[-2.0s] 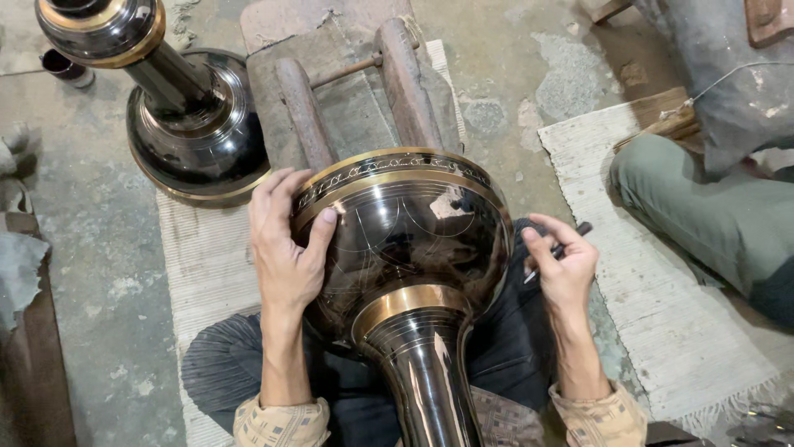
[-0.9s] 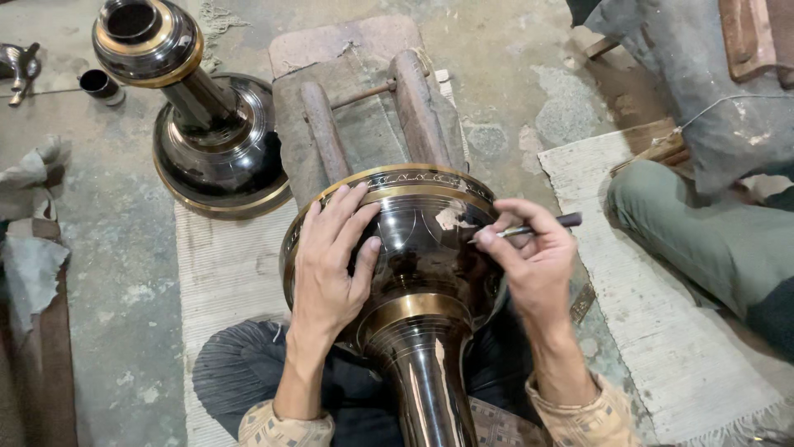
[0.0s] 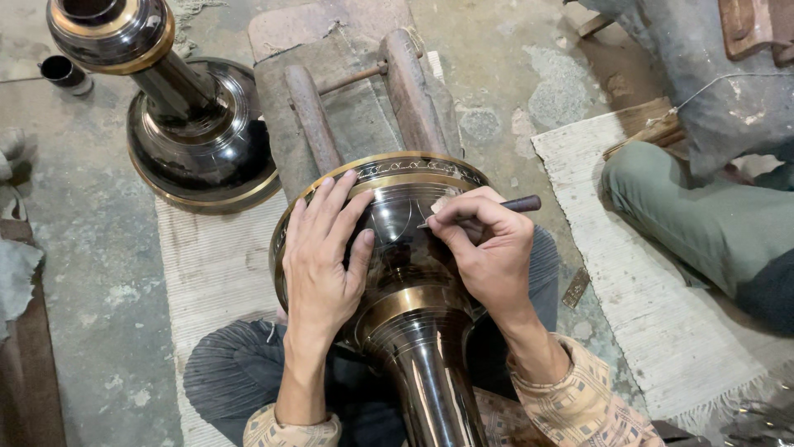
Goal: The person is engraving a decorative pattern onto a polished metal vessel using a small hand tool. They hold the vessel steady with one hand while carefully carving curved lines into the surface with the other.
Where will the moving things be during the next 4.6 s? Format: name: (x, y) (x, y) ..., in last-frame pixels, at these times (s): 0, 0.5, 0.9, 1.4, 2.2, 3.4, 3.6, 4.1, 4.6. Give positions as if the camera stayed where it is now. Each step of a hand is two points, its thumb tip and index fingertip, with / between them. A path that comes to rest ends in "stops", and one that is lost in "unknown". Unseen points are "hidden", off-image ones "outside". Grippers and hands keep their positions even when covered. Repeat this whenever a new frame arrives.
dark-handled engraving tool: (484, 214) (484, 215) (484, 216) (484, 216) (485, 228) (487, 257) (487, 261) (487, 266) (457, 214)
right hand: (434, 220)/(440, 215) (435, 221)/(441, 225) (435, 219)/(444, 224) (434, 221)/(443, 227) (434, 233)/(443, 242) (434, 257)/(444, 270) (436, 260)/(446, 274) (434, 269)/(444, 280) (414, 244)/(410, 238)

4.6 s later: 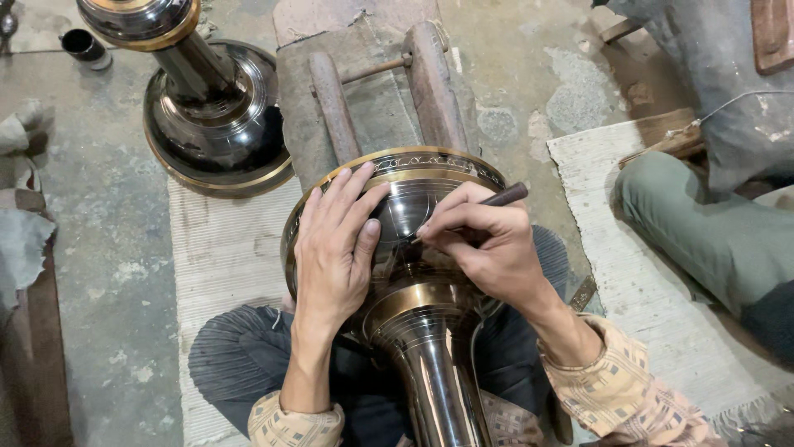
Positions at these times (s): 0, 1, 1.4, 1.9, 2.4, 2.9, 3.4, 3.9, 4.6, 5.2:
dark-handled engraving tool: (476, 211) (458, 206) (457, 206) (456, 205) (459, 209) (464, 214) (470, 219) (477, 224) (488, 229) (581, 263)
left hand: (378, 215)/(382, 184) (376, 216)/(380, 184) (376, 217)/(380, 185) (375, 217)/(379, 185) (375, 216)/(379, 184) (374, 216)/(378, 185) (372, 215)/(376, 182) (370, 216)/(376, 183) (356, 225)/(373, 183) (348, 239)/(368, 178)
right hand: (431, 238)/(427, 232) (424, 232)/(419, 239) (422, 233)/(420, 241) (427, 237)/(425, 246) (435, 241)/(430, 251) (436, 246)/(436, 257) (444, 248)/(444, 260) (452, 254)/(451, 265) (452, 260)/(462, 270) (542, 276)/(556, 281)

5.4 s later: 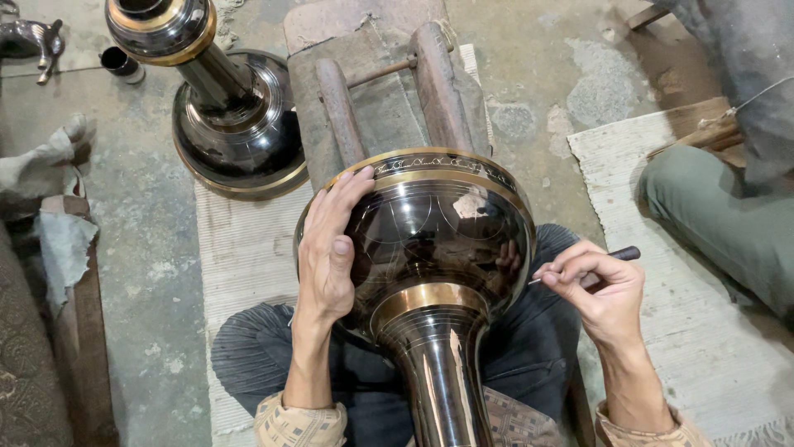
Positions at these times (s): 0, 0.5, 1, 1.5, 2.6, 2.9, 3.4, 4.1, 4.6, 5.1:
dark-handled engraving tool: (588, 266) (637, 308) (564, 248) (566, 207) (553, 196) (553, 197) (549, 215) (499, 238) (479, 231) (482, 227)
left hand: (338, 238)/(370, 181) (412, 256)/(384, 202) (456, 396)/(462, 346) (490, 444)/(488, 438) (462, 442)/(473, 411) (463, 441)/(473, 411) outside/(490, 414) (474, 431)/(479, 405) (381, 188)/(366, 145) (386, 183)/(372, 147)
right hand: (549, 277)/(562, 282) (600, 295)/(602, 282) (536, 236)/(532, 220) (528, 198)/(529, 190) (515, 189)/(518, 180) (515, 190)/(517, 181) (522, 204)/(513, 201) (454, 259)/(454, 240) (439, 260)/(438, 260) (437, 261)/(448, 265)

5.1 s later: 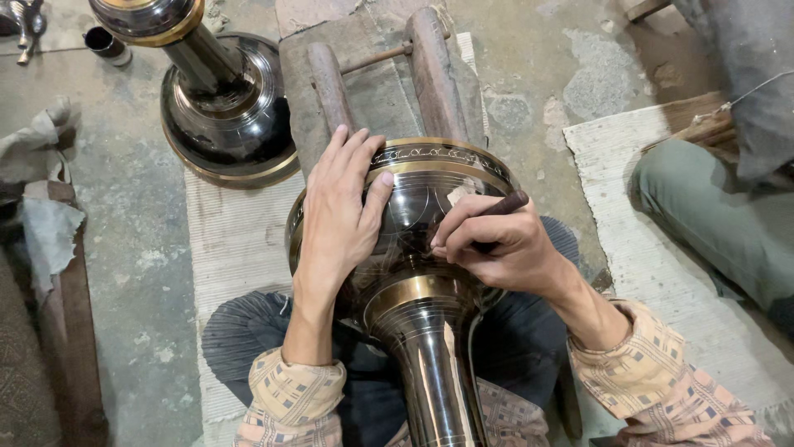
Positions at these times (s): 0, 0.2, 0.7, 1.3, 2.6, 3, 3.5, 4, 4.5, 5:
black and brass engraved vase: (409, 264) (410, 264) (409, 265) (428, 259) (427, 262) (430, 267) (415, 256) (413, 259) (417, 273) (417, 281)
dark-handled engraving tool: (485, 219) (485, 220) (499, 222) (587, 362) hidden hidden hidden hidden hidden hidden
black metal divider compass: hidden hidden hidden hidden (556, 339) (575, 192) (549, 151) (541, 143) (530, 183) (537, 244)
left hand: (388, 174)/(374, 137) (387, 174)/(375, 139) (386, 176)/(375, 140) (415, 260)/(392, 213) (458, 417)/(474, 392) (452, 442)/(483, 414) (489, 434)/(484, 430) outside/(474, 407) (490, 417)/(470, 384) (411, 268)/(346, 192)
right hand: (439, 253)/(450, 256) (439, 253)/(452, 257) (457, 252)/(468, 253) (580, 373)/(578, 354) (566, 336)/(558, 330) (569, 193)/(558, 199) (561, 148)/(539, 159) (552, 138)/(532, 152) (536, 176)/(525, 189) (532, 260)/(535, 251)

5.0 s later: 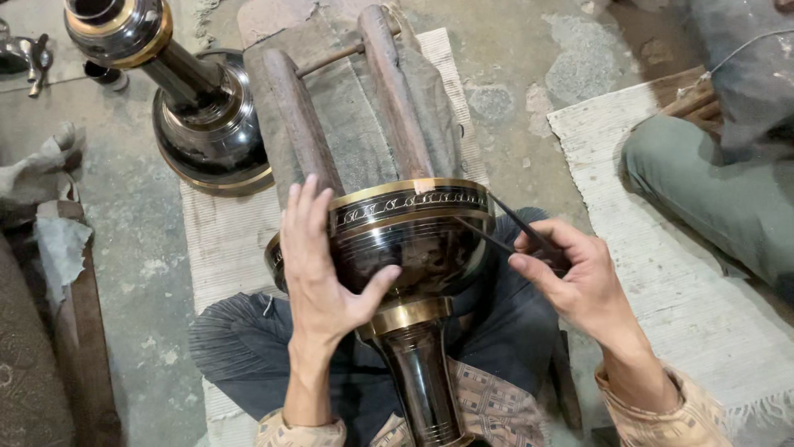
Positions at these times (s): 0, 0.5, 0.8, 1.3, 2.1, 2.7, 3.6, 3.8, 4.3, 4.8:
black and brass engraved vase: (392, 281) (405, 279) (400, 286) (409, 291) (409, 280) (414, 281) stops
black metal divider compass: (521, 240) (494, 271) (481, 272) (503, 267) (508, 265) (512, 282) (504, 238) (502, 234) (503, 233) (511, 241)
left hand: (388, 266)/(318, 192) (332, 239)/(308, 249) (356, 236)/(319, 247) (459, 278)/(383, 205) (400, 282)/(357, 223) (437, 273)/(369, 213) (463, 248)/(381, 191) (464, 247)/(382, 192) (464, 246)/(380, 191) (467, 254)/(385, 195)
right hand: (515, 256)/(519, 247) (509, 285)/(520, 237) (505, 284)/(508, 240) (519, 283)/(522, 235) (531, 275)/(531, 229) (526, 276)/(526, 230) (521, 267)/(509, 223) (521, 268)/(507, 222) (519, 266)/(505, 221) (528, 269)/(522, 225)

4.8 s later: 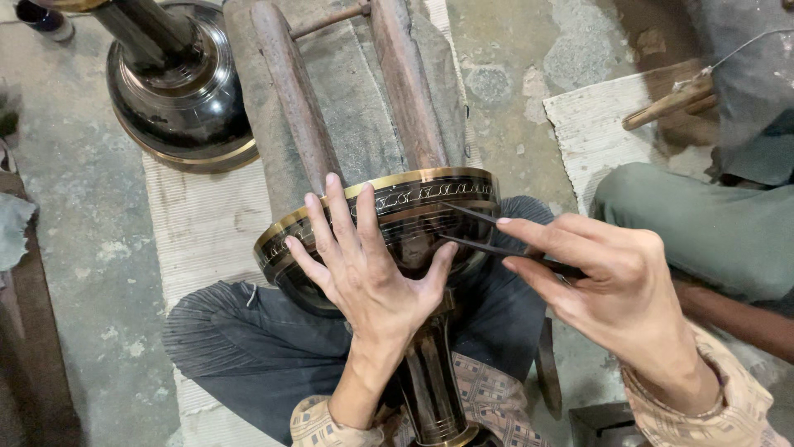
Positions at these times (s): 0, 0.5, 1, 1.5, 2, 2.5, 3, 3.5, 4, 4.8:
black and brass engraved vase: (395, 271) (397, 276) (393, 282) (381, 277) (382, 269) (387, 265) (375, 282) (373, 283) (380, 284) (371, 281)
dark-handled engraving tool: hidden hidden hidden hidden hidden hidden hidden hidden (570, 351) (436, 230)
black metal divider compass: (510, 241) (517, 264) (559, 248) (506, 344) (500, 355) (494, 369) (486, 387) (486, 387) (486, 387) hidden
left hand: (449, 247)/(361, 184) (447, 257)/(357, 195) (409, 282)/(356, 249) (404, 403)/(415, 386) (446, 427)/(452, 422) (417, 430)/(403, 426) (443, 445)/outside outside outside outside
right hand: (515, 264)/(509, 217) (515, 280)/(512, 235) (543, 257)/(556, 211) (495, 338)/(510, 317) (497, 205)/(499, 182) (467, 162)/(485, 143) (563, 290)/(575, 282) (539, 327)/(552, 325) (564, 332)/(572, 336) (398, 267)/(392, 227)

